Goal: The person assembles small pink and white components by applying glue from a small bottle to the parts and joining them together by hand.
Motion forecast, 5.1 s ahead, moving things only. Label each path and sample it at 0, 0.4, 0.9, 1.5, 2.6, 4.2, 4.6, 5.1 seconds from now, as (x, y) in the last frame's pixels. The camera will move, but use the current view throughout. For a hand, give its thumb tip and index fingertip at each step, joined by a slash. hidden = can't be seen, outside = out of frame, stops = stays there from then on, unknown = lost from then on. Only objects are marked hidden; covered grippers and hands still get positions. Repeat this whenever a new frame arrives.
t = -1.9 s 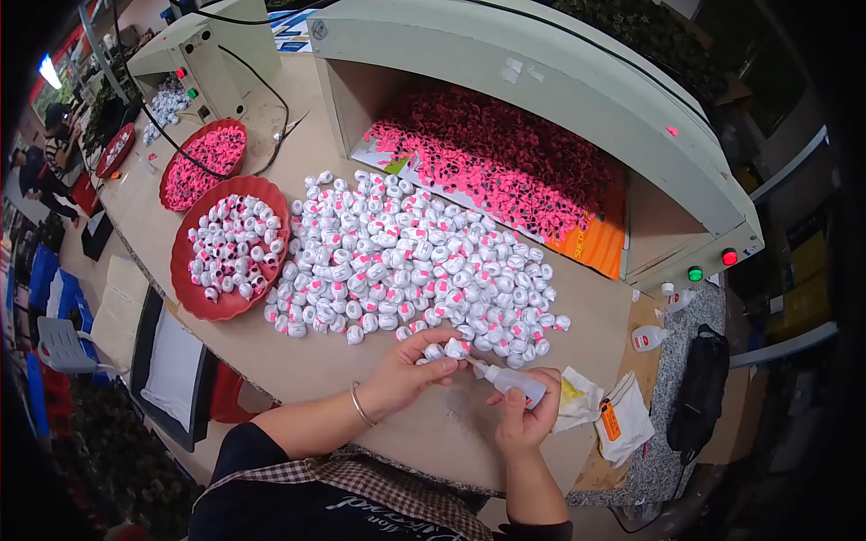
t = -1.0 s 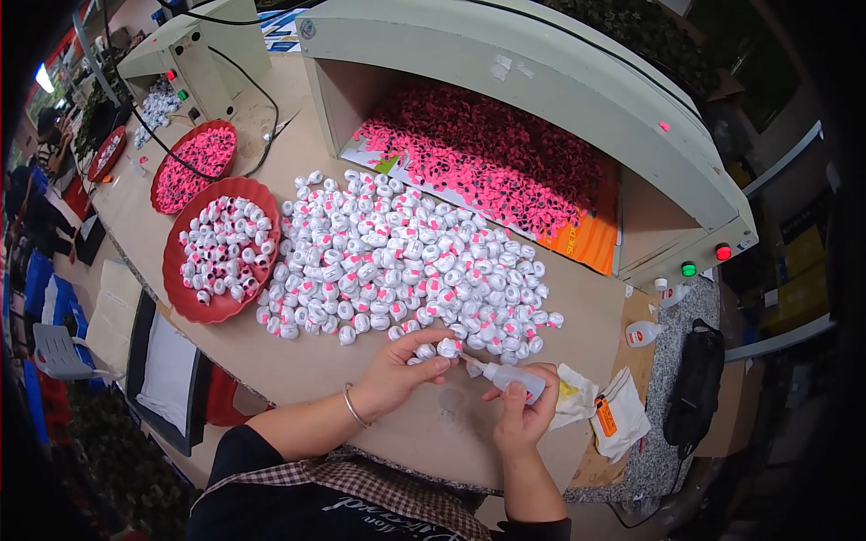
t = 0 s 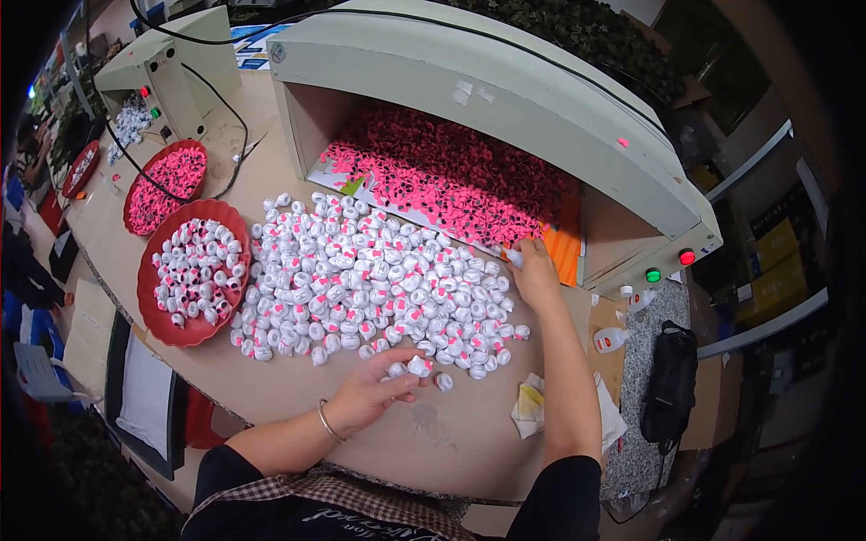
small translucent glue bottle: (516, 258) (548, 302) (497, 394) (478, 403) (463, 409) (479, 392) (480, 386) (489, 396)
white and pink toy component: (419, 367) (422, 372) (432, 386) (436, 388) (428, 394) hidden hidden hidden
white and pink toy component: (396, 369) (400, 374) (409, 386) (409, 389) (402, 391) (430, 376) (431, 381) (424, 367)
small pink and black piece: hidden hidden (449, 383) (438, 394) (432, 397) hidden hidden hidden
left hand: (412, 381)/(420, 355) (413, 384)/(424, 359) (426, 398)/(441, 373) (426, 400)/(440, 373) (416, 402)/(433, 382) (430, 392)/(442, 360) (427, 393)/(438, 371) (414, 378)/(425, 350)
right hand: (512, 263)/(518, 252) (521, 300)/(522, 300) (468, 386)/(469, 375) (446, 400)/(452, 397) (432, 405)/(440, 391) (470, 399)/(486, 361) (476, 395)/(481, 364) (492, 403)/(499, 386)

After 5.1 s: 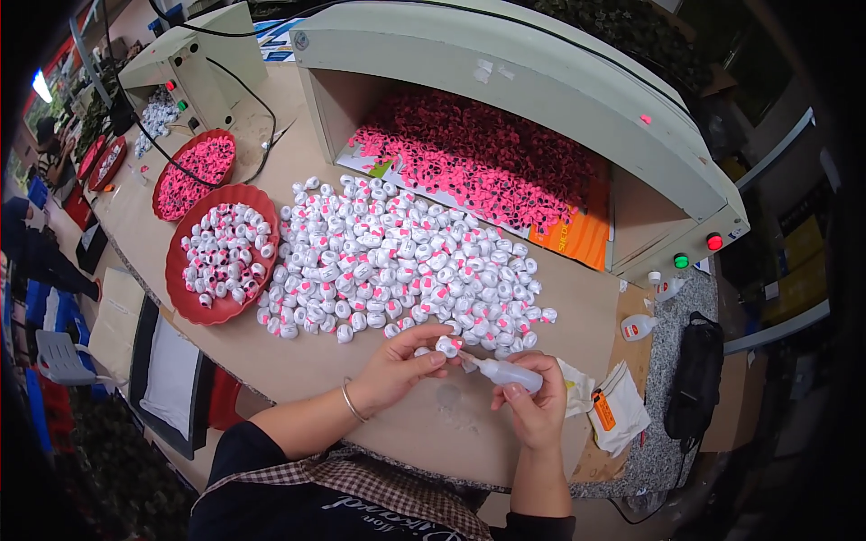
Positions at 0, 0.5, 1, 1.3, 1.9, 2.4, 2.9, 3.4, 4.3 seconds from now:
small translucent glue bottle: (511, 376) (509, 379) (509, 378) (508, 376) (503, 376) (503, 380) (507, 381) (500, 379) (580, 279)
right hand: (514, 384)/(522, 367) (507, 381)/(520, 366) (505, 380)/(517, 367) (505, 380)/(518, 367) (499, 381)/(513, 366) (498, 382)/(512, 368) (503, 384)/(516, 369) (496, 383)/(509, 368) (563, 276)/(567, 270)

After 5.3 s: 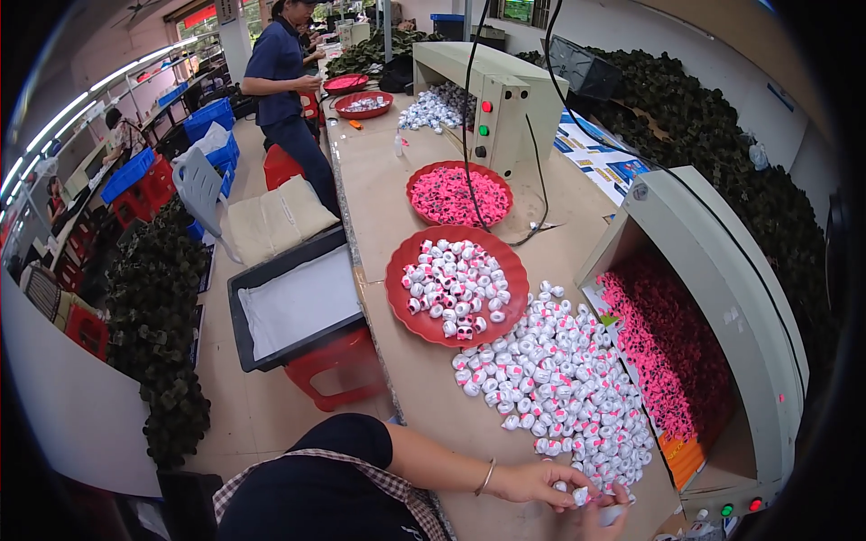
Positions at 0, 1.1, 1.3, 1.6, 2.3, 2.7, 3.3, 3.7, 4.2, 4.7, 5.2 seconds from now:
small translucent glue bottle: (612, 514) (607, 523) (612, 535) (594, 528) (572, 515) (563, 522) (572, 519) (583, 519) (600, 524) (613, 521) (598, 521)
white and pink toy component: (582, 496) (576, 504) (580, 504) (565, 487) (557, 494) (554, 497) (565, 490) hidden hidden hidden hidden
white and pink toy component: (560, 487) (556, 496) (559, 493) (543, 478) (542, 483) (538, 484) (543, 482) (557, 487) (575, 493) (568, 476) (573, 479)
small pink and black piece: hidden hidden hidden (574, 507) (559, 498) (555, 501) (566, 494) hidden hidden hidden hidden
left hand: (571, 500)/(594, 489) (565, 510)/(590, 501) (567, 510)/(591, 501) (556, 495)/(577, 482) (547, 500)/(570, 489) (545, 497)/(565, 489) (557, 486)/(575, 477) (519, 372)/(532, 357) (573, 499)/(586, 492) (570, 477)/(579, 477) (563, 484)/(580, 474)
right hand: (626, 491)/(634, 489) (590, 507)/(593, 501) (585, 520)/(591, 514) (578, 518)/(590, 514) (554, 504)/(566, 500) (548, 506)/(563, 498) (555, 502)/(571, 494) (568, 504)/(589, 492) (579, 518)/(598, 504) (614, 527)/(622, 515) (595, 530)/(606, 520)

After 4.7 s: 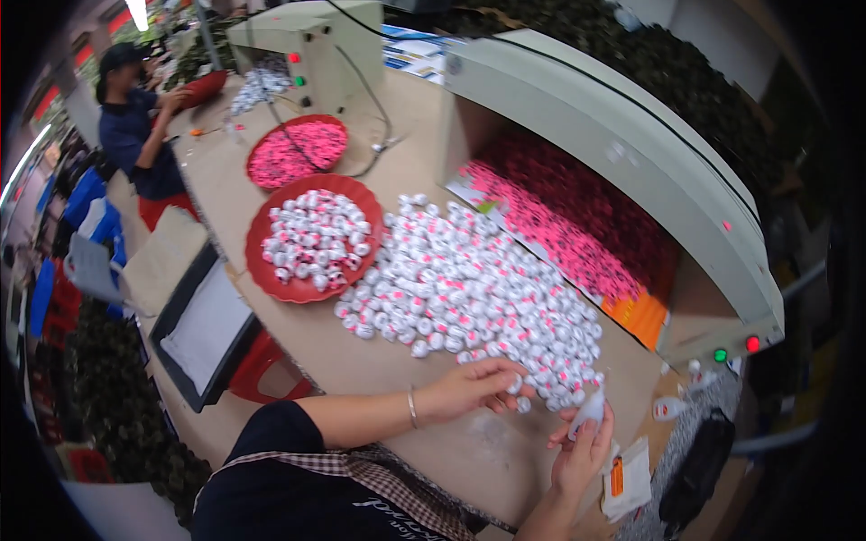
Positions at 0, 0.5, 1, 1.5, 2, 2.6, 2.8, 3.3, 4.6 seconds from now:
small translucent glue bottle: (589, 413) (570, 419) (563, 432) (561, 429) (561, 428) (556, 428) (557, 429) (558, 429) (611, 409)
right hand: (592, 419)/(597, 402) (570, 429)/(579, 414) (564, 436)/(573, 424) (562, 430)/(571, 421) (562, 429)/(570, 420) (553, 430)/(566, 420) (554, 430)/(567, 421) (557, 431)/(567, 421) (600, 406)/(612, 399)

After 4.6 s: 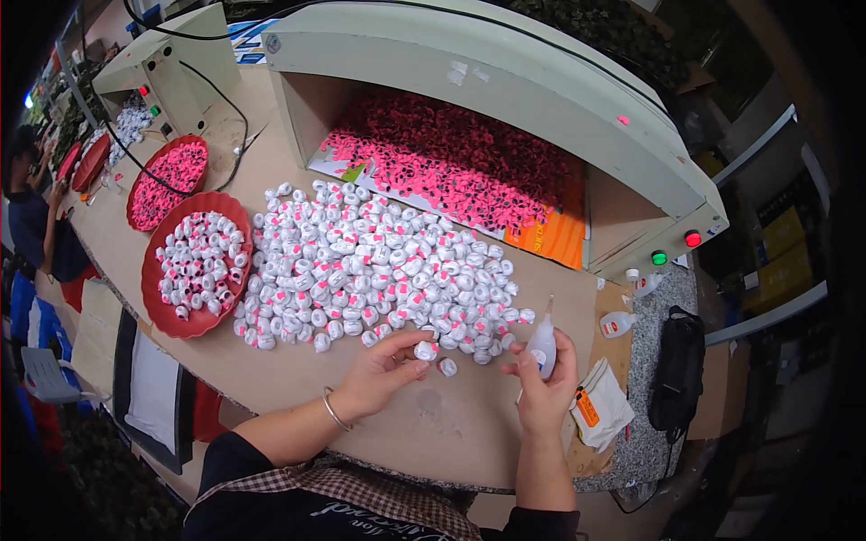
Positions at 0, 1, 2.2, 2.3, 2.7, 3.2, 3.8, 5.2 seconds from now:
small translucent glue bottle: (543, 346) (512, 385) (476, 383) (476, 385) (473, 393) (473, 382) (501, 371) (478, 373)
white and pink toy component: (426, 350) (436, 361) (442, 368) (441, 370) (438, 374) (440, 364) hidden hidden
small pink and black piece: hidden (466, 374) (444, 373) (444, 376) (443, 379) (445, 369) hidden hidden
left hand: (424, 367)/(432, 336) (429, 377)/(441, 346) (426, 375)/(445, 352) (426, 377)/(445, 354) unknown
right hand: (528, 348)/(540, 335) (481, 376)/(480, 369) (443, 381)/(451, 363) (442, 383)/(449, 366) (442, 386)/(451, 370) (441, 377)/(450, 362) (477, 360)/(489, 338) (474, 381)/(482, 361)

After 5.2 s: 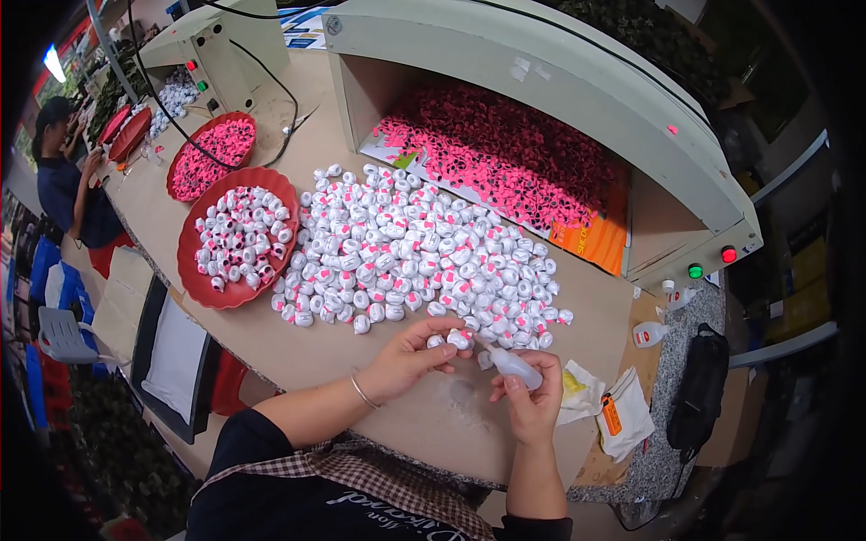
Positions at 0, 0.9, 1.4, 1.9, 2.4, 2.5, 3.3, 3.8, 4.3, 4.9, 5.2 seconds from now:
small translucent glue bottle: (514, 367) (517, 379) (518, 377) (514, 374) (513, 376) (513, 377) (518, 377) (511, 376) (514, 377) (577, 239) (572, 238)
right hand: (510, 374)/(520, 355) (514, 381)/(526, 366) (517, 378)/(528, 366) (511, 377)/(523, 363) (511, 378)/(523, 364) (511, 379)/(523, 365) (513, 378)/(526, 366) (508, 378)/(520, 364) (510, 379)/(523, 367) (564, 241)/(573, 244) (569, 246)/(581, 243)

